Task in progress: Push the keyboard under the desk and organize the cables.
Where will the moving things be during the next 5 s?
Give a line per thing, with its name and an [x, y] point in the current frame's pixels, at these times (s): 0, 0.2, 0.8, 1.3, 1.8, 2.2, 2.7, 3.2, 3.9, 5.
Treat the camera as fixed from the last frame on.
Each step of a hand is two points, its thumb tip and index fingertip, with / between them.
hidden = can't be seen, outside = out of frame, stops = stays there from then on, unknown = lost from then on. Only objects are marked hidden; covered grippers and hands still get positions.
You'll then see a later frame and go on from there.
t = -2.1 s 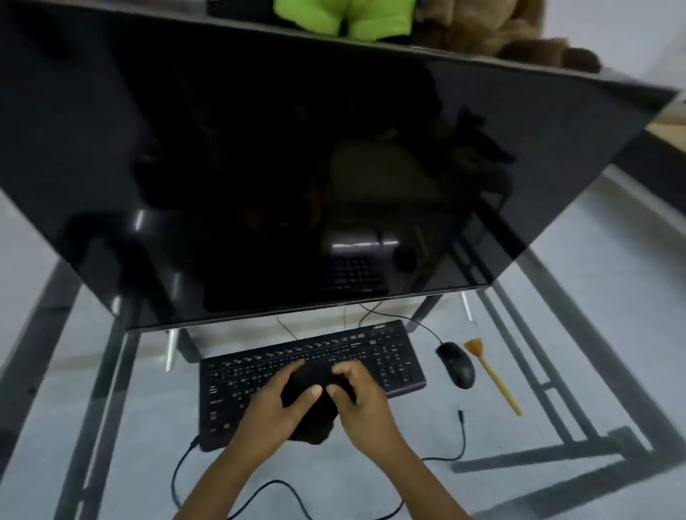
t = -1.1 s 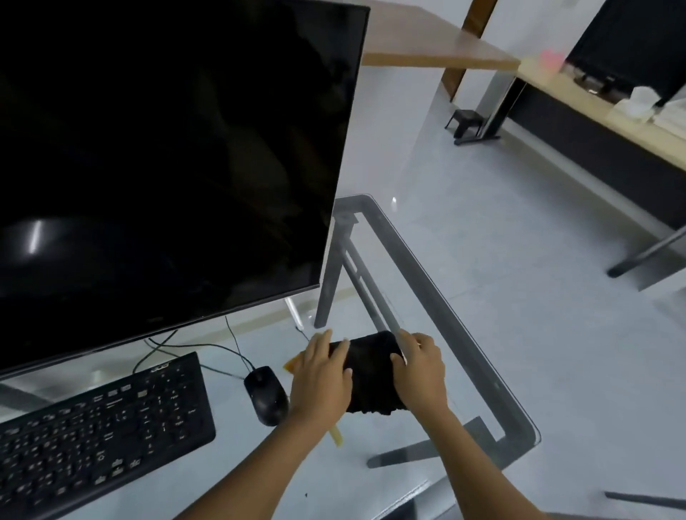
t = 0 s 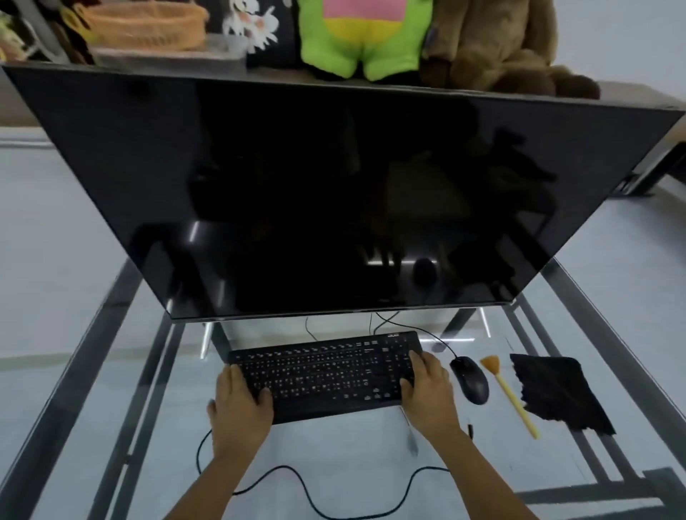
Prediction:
black keyboard: [325, 376] [325, 377] [318, 357] [307, 339] stops
black computer mouse: [469, 380] [469, 380] [469, 380] [469, 380] [455, 367] [448, 345] [459, 322] stops
black USB cable: [317, 509] [317, 509] [317, 509] [317, 509] [317, 509] [317, 509] [317, 509] [317, 509] [303, 482] [351, 263]
left hand: [264, 390]/[235, 371] [241, 404]/[223, 407] [229, 375]/[230, 377] [222, 352]/[224, 355] [334, 373]/[325, 348] [365, 356]/[353, 337] [364, 356]/[351, 333] [284, 370]/[280, 361] [206, 437]/[196, 436] [288, 169]/[307, 154]
right hand: [405, 384]/[411, 356] [413, 382]/[428, 374] [408, 366]/[412, 367] [394, 345]/[399, 343] [454, 378]/[465, 352] [452, 360]/[458, 338] [460, 326]/[470, 314] [409, 370]/[413, 348] [274, 385]/[273, 365] [364, 284]/[353, 304]

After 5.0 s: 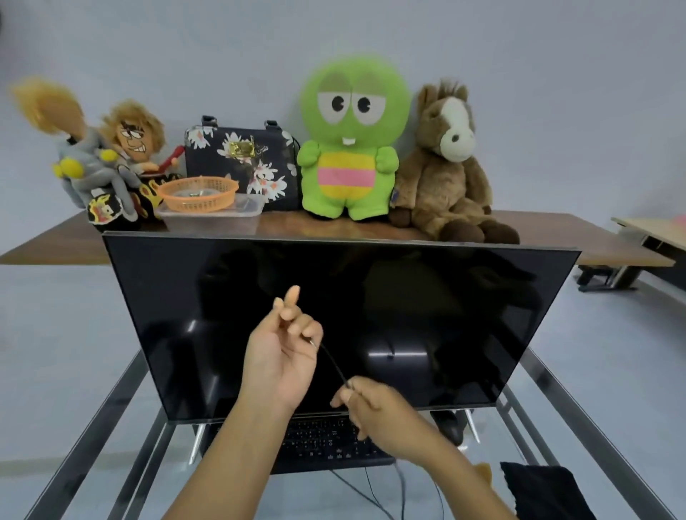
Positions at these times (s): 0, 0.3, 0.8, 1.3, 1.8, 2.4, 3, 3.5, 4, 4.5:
black USB cable: [337, 367] [329, 369] [309, 320] [313, 355] [293, 323] [338, 367] [339, 360] [349, 359] [374, 400] [424, 434]
left hand: [286, 300]/[301, 288] [318, 332]/[326, 347] [255, 273]/[281, 280] [304, 317]/[327, 392] [296, 281]/[316, 311] [328, 308]/[344, 400] [338, 337]/[341, 361] [329, 338]/[343, 352] [365, 376]/[379, 387] [404, 432]/[394, 413]
right hand: [343, 389]/[334, 407] [332, 373]/[328, 383] [316, 330]/[306, 350] [316, 329]/[317, 337] [300, 353]/[294, 356] [331, 329]/[328, 350] [356, 346]/[338, 332] [361, 345]/[346, 335] [383, 378]/[374, 384] [443, 431]/[437, 440]

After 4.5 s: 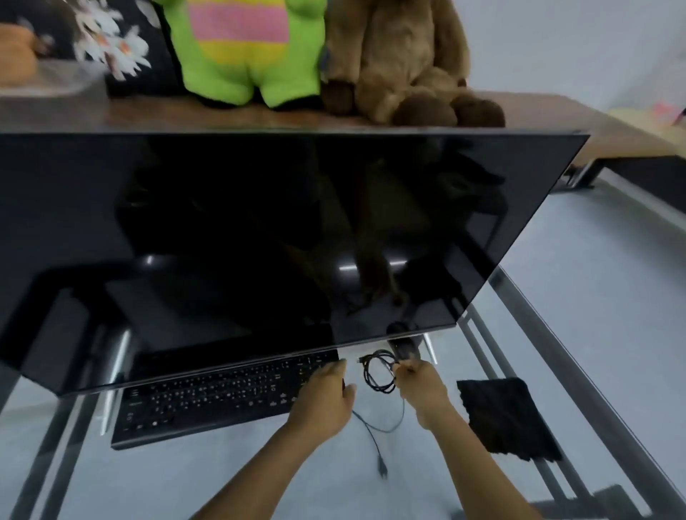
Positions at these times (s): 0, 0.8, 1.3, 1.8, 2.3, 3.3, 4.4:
black cloth: [506, 416] [506, 416] [506, 416] [496, 413] [505, 413] outside [572, 127]
black USB cable: [378, 371] [361, 363] [360, 360] [360, 360] [360, 360] hidden hidden
yellow cleaning brush: hidden [458, 426] [461, 430] [464, 433] [460, 435] [624, 59] [530, 126]
left hand: [353, 378]/[343, 356] [362, 400]/[349, 380] [376, 410]/[365, 383] [447, 396]/[435, 402] [463, 410]/[455, 418] [619, 32]/[593, 63] [522, 106]/[514, 119]
right hand: [398, 369]/[391, 380] [375, 357]/[375, 362] [413, 365]/[411, 356] [515, 400]/[524, 387] [517, 396]/[526, 401] outside [570, 120]/[564, 126]

